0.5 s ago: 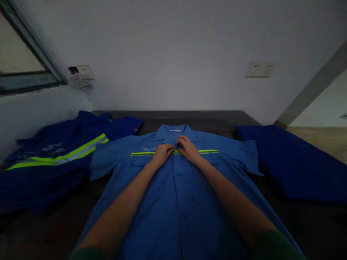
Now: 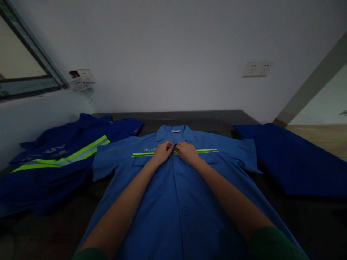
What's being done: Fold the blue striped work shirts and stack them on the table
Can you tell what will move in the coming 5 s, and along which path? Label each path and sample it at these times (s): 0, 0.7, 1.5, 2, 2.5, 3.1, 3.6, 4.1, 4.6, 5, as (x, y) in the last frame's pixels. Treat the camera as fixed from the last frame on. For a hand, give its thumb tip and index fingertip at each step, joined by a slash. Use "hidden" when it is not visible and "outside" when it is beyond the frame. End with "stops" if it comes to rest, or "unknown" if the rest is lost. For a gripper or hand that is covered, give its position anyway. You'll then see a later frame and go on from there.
right hand: (176, 149)/(177, 150) (177, 151)/(176, 150) (177, 153)/(175, 152) (177, 152)/(175, 152) (177, 150)/(177, 150) (177, 149)/(176, 150) (177, 150)/(176, 149) (177, 151)/(175, 151) (179, 159)/(176, 152) (182, 164)/(179, 153)

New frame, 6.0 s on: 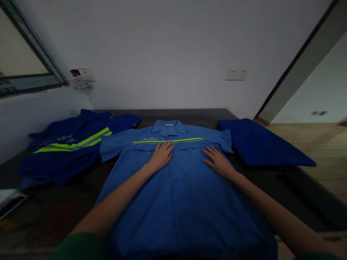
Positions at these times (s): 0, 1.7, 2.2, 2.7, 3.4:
left hand: (171, 153)/(175, 146) outside outside outside outside
right hand: (204, 160)/(203, 150) outside/(297, 253) outside (195, 245)/(185, 229) outside/(171, 240)

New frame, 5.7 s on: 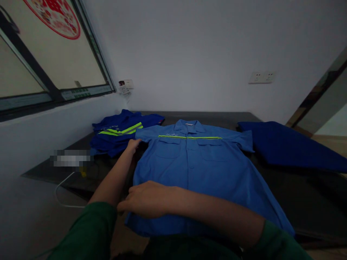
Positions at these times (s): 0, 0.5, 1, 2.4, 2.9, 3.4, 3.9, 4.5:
light blue striped work shirt: (190, 173) (196, 174) (204, 173) (200, 173) (193, 163) (192, 163) (194, 162) (196, 163)
left hand: (144, 140)/(141, 141) (166, 124)/(165, 125) (187, 127)/(187, 128) (188, 136)/(193, 134) (171, 132)/(175, 130) (179, 136)/(179, 131) (181, 137)/(181, 132) (181, 133)/(180, 129)
right hand: (130, 208)/(120, 213) (160, 231)/(163, 229) (180, 242)/(179, 237) (192, 165)/(188, 164) (178, 139)/(174, 127) (191, 121)/(191, 120) (194, 130)/(195, 121) (199, 139)/(196, 136)

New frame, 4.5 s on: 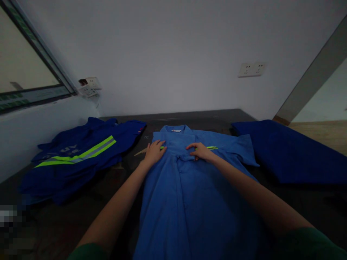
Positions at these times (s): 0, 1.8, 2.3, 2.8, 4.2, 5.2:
light blue striped work shirt: (190, 189) (186, 189) (191, 215) (200, 221) (200, 223) (201, 237)
left hand: (165, 147)/(164, 141) outside/(193, 254) outside outside outside unknown
right hand: (191, 155)/(186, 150) (146, 147)/(148, 143) (155, 194)/(151, 194) (178, 218)/(173, 218) (184, 243)/(177, 252) outside

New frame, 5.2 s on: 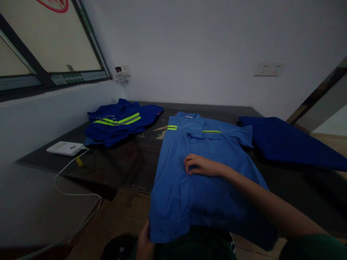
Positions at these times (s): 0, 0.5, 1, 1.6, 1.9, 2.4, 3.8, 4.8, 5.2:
light blue striped work shirt: (200, 163) (201, 164) (201, 164) (201, 164) (201, 164) (201, 160) (193, 151) stops
right hand: (188, 174)/(188, 175) (196, 171)/(193, 174) (187, 208)/(189, 210) (196, 212)/(190, 214) (192, 214)/(194, 215) (197, 209)/(192, 202) (190, 132)/(190, 132) (194, 136)/(192, 135) (192, 137)/(193, 136)

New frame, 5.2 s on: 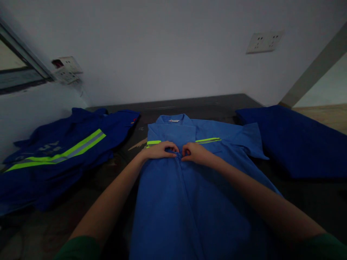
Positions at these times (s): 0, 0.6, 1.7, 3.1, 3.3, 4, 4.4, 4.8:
left hand: (176, 157)/(179, 155) (179, 154)/(178, 154) (177, 154)/(176, 154) (183, 153)/(185, 154) (169, 149)/(176, 149) (174, 155)/(173, 152) (172, 156)/(174, 157) (171, 165)/(176, 155)
right hand: (183, 160)/(183, 157) (193, 160)/(191, 155) (193, 144)/(189, 140) (194, 127)/(189, 123) (186, 134)/(181, 133) (182, 159)/(181, 161) (179, 160)/(174, 159) (184, 166)/(178, 163)

